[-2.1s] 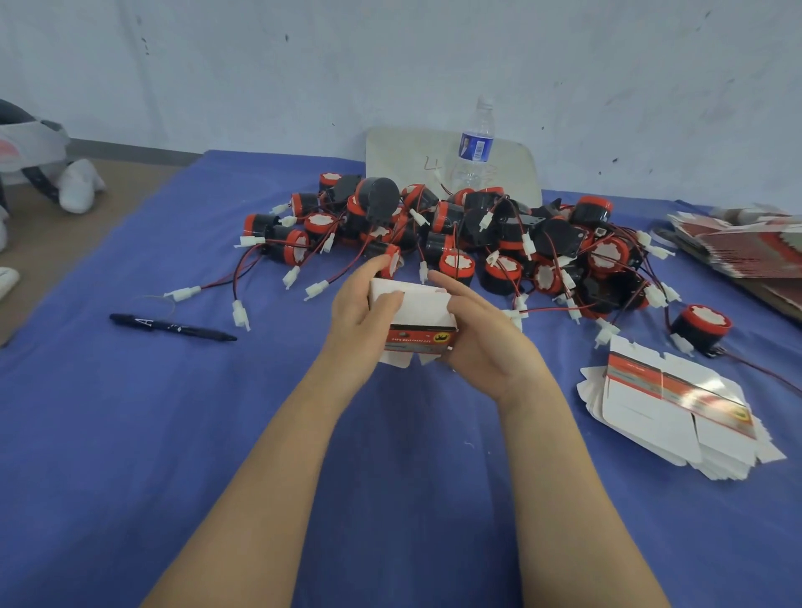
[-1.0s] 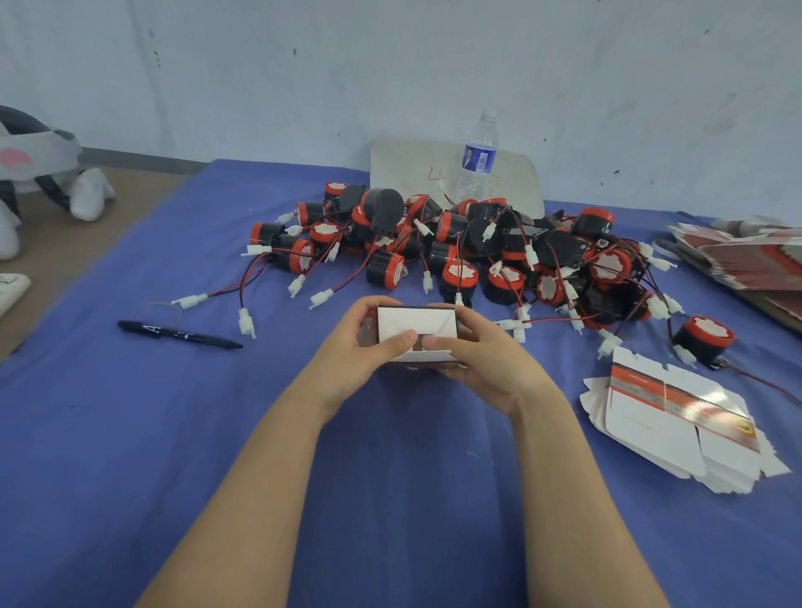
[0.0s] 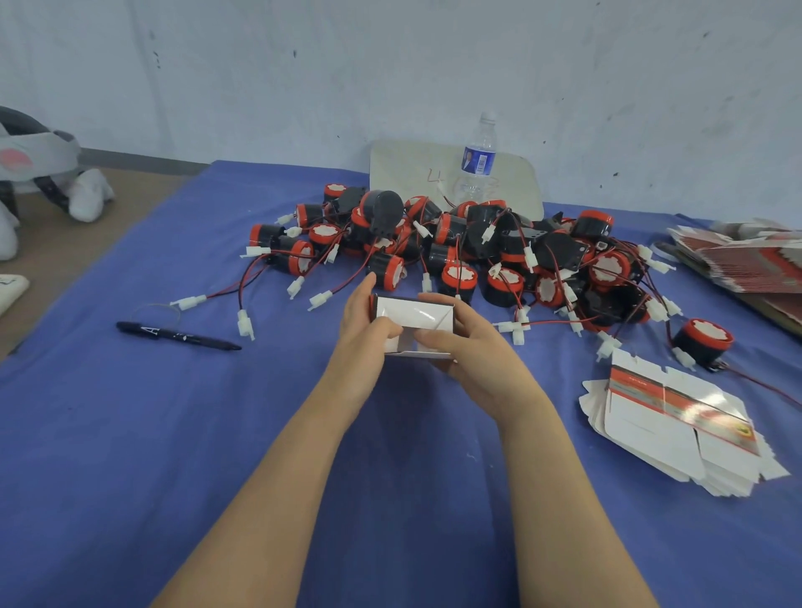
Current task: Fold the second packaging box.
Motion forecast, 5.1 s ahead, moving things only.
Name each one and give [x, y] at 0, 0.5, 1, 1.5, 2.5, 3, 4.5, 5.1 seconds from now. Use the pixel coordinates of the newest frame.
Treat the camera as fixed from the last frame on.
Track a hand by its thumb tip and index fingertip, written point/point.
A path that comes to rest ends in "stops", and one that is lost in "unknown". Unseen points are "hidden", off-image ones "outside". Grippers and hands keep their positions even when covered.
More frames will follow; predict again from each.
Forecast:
red and white packaging box: [414, 328] [413, 319] [423, 308] [412, 307] [397, 318] [402, 319] [389, 282] [442, 289]
left hand: [388, 321]/[379, 266] [389, 308]/[377, 264] [402, 302]/[417, 302] [399, 306]/[377, 276] [387, 314]/[360, 274] [387, 320]/[374, 272] [410, 311]/[351, 264] [437, 322]/[405, 273]
right hand: [417, 334]/[414, 299] [428, 320]/[425, 291] [439, 306]/[435, 283] [436, 287]/[429, 276] [399, 319]/[409, 291] [407, 321]/[419, 272] [450, 280]/[456, 254] [443, 289]/[420, 275]

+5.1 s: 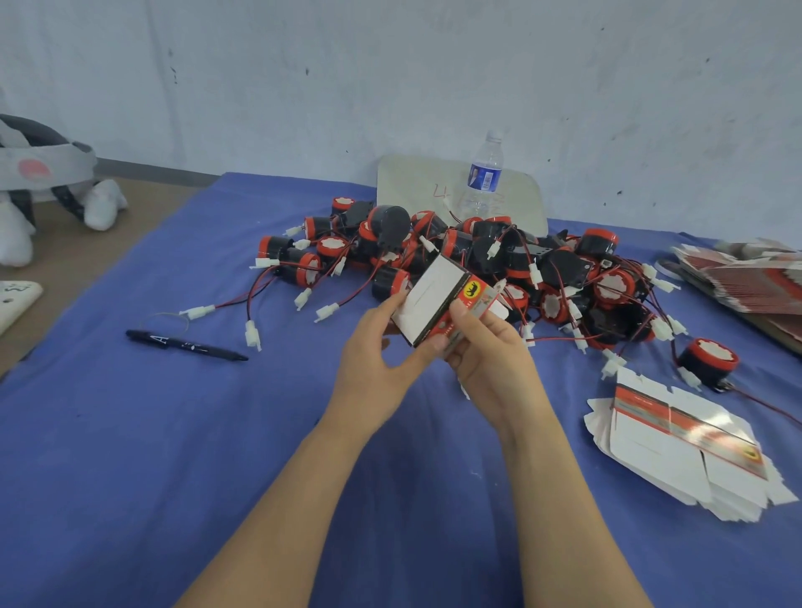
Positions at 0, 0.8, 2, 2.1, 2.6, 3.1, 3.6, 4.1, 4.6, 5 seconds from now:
red and white packaging box: [449, 305] [450, 308] [443, 306] [446, 308] [405, 343] [404, 354] [402, 352] [401, 377] [402, 379] [407, 383]
left hand: [444, 338]/[412, 288] [420, 324]/[404, 292] [403, 321]/[430, 313] [407, 317]/[432, 308] [364, 303]/[376, 306] [357, 331]/[359, 306] [366, 312]/[368, 325] [397, 307]/[398, 313] [395, 317]/[393, 303] [379, 303]/[376, 291]
right hand: [450, 305]/[427, 291] [445, 303]/[435, 289] [442, 298]/[412, 301] [450, 296]/[421, 298] [393, 373]/[384, 378] [444, 331]/[431, 314] [417, 322]/[444, 279] [429, 305]/[421, 310] [416, 321]/[419, 297] [424, 312]/[434, 336]

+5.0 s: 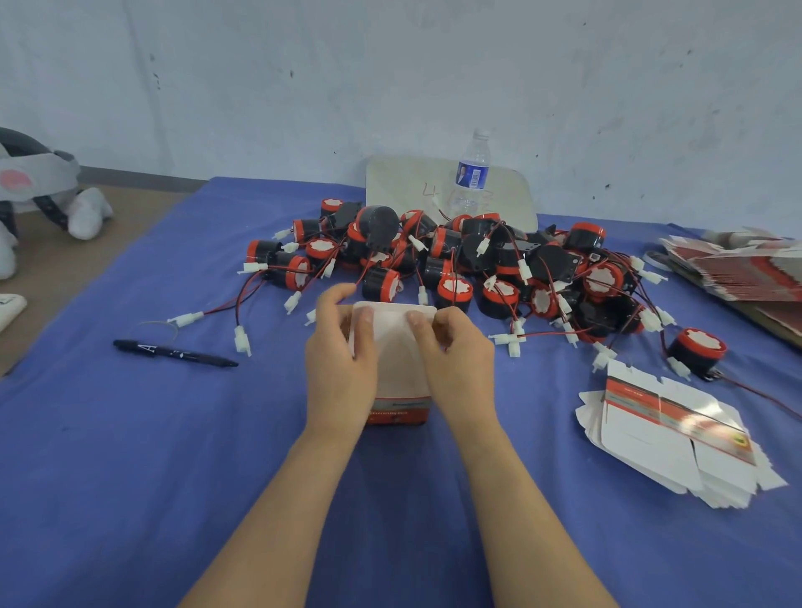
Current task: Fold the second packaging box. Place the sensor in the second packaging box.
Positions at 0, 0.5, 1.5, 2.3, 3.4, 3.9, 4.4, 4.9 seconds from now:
red and white packaging box: [397, 382] [394, 354] [353, 340] [389, 351] [391, 346] [391, 349] [389, 348] [401, 363]
black and red wired sensor: [452, 293] [452, 293] [418, 356] [528, 306] [381, 335] [379, 343] [373, 344] [385, 355]
left hand: [367, 303]/[363, 292] [344, 336]/[360, 302] [301, 337]/[309, 295] [340, 345]/[356, 303] [374, 328]/[367, 300] [376, 335]/[335, 294] [369, 334]/[343, 305] [388, 344]/[379, 318]
right hand: [413, 311]/[422, 335] [498, 334]/[506, 307] [428, 338]/[453, 327] [526, 300]/[519, 297] [383, 343]/[394, 324] [393, 337]/[393, 337] [500, 303]/[497, 307] [450, 304]/[440, 300]

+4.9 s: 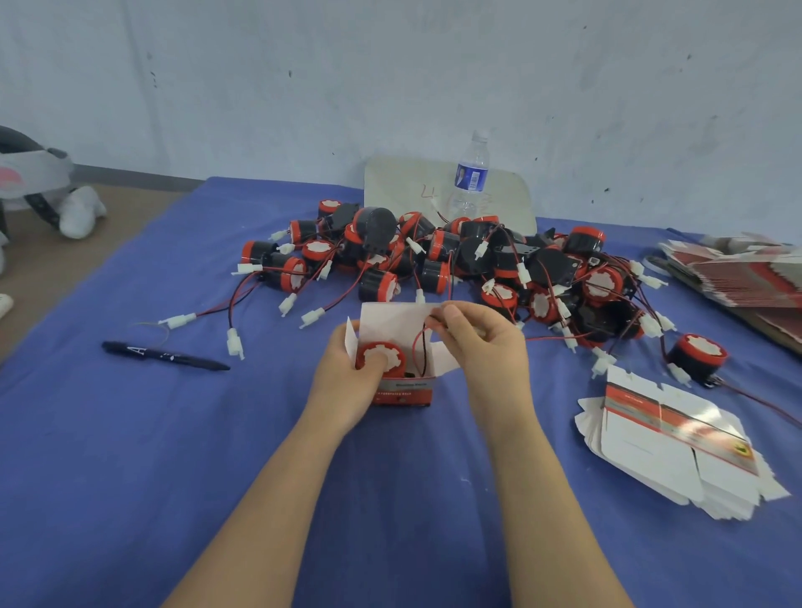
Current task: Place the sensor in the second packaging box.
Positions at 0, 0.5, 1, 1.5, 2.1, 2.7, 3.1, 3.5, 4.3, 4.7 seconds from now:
red and white packaging box: [397, 367] [395, 364] [397, 359] [398, 361] [393, 361] [391, 357] [391, 357] [390, 358] [388, 354] [386, 352]
left hand: [385, 348]/[376, 321] [382, 347]/[323, 300] [420, 345]/[430, 353] [409, 337]/[422, 341] [394, 355]/[406, 374] [405, 352]/[414, 354] [404, 352]/[412, 356] [415, 352]/[415, 357] [411, 355]/[414, 373] [407, 357]/[408, 359]
right hand: [448, 308]/[438, 304] [477, 300]/[474, 322] [469, 300]/[458, 296] [439, 311]/[441, 322] [422, 325]/[423, 344] [443, 335]/[437, 344] [429, 339]/[424, 335] [433, 340]/[421, 338] [424, 348]/[413, 344] [415, 350]/[406, 352]

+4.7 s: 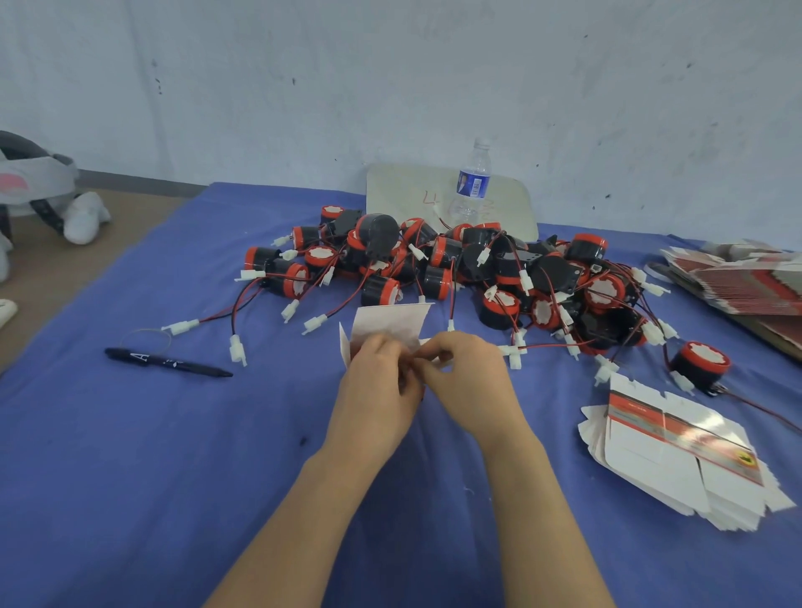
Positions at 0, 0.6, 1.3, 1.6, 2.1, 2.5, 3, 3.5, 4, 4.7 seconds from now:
red and white packaging box: [388, 360] [385, 368] [388, 360] [386, 366] [393, 369] [393, 370] [396, 372] [399, 373] [401, 371] [388, 371]
left hand: [410, 365]/[411, 366] [346, 323]/[334, 309] [360, 355]/[335, 320] [361, 350]/[361, 325] [376, 343]/[380, 333] [384, 357]/[387, 340] [383, 347]/[388, 341] [372, 348]/[384, 347] [378, 355]/[377, 325] [362, 345]/[358, 337]
right hand: [418, 358]/[409, 360] [388, 377]/[389, 380] [425, 340]/[440, 306] [397, 356]/[390, 360] [401, 345]/[406, 340] [403, 363]/[401, 335] [406, 356]/[401, 336] [413, 347]/[403, 345] [413, 357]/[414, 335] [410, 352]/[408, 336]

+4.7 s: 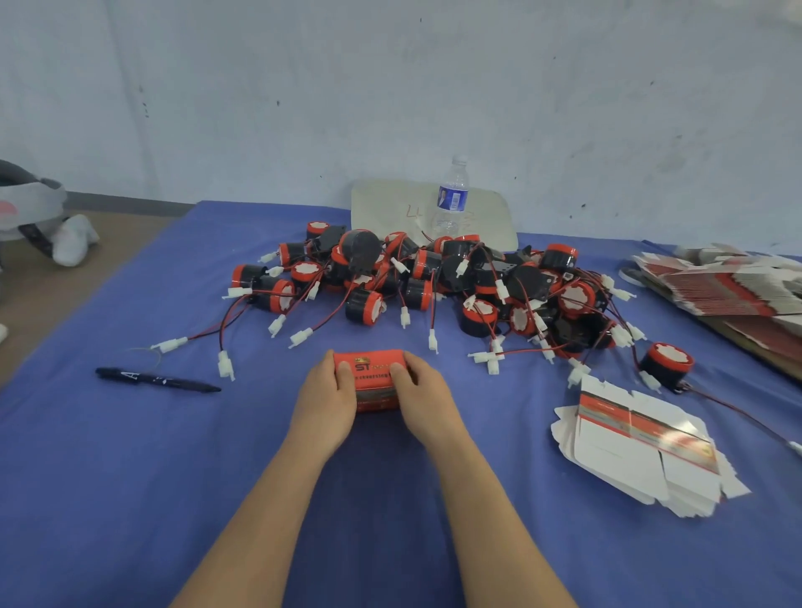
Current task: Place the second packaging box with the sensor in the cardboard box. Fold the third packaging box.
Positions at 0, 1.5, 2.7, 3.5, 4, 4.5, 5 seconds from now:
red and white packaging box: [647, 443] [647, 443] [378, 337] [383, 349] [399, 328] [394, 358] [402, 382]
left hand: [347, 356]/[343, 348] [589, 411]/[582, 417] [371, 329]/[342, 317] [381, 332]/[340, 291] [414, 349]/[392, 316] [387, 331]/[376, 298] [406, 350]/[389, 347]
right hand: [393, 361]/[391, 346] [677, 454]/[678, 445] [434, 316]/[428, 353] [440, 361]/[418, 371] [436, 317]/[409, 332] [409, 342]/[422, 295] [444, 313]/[403, 345]

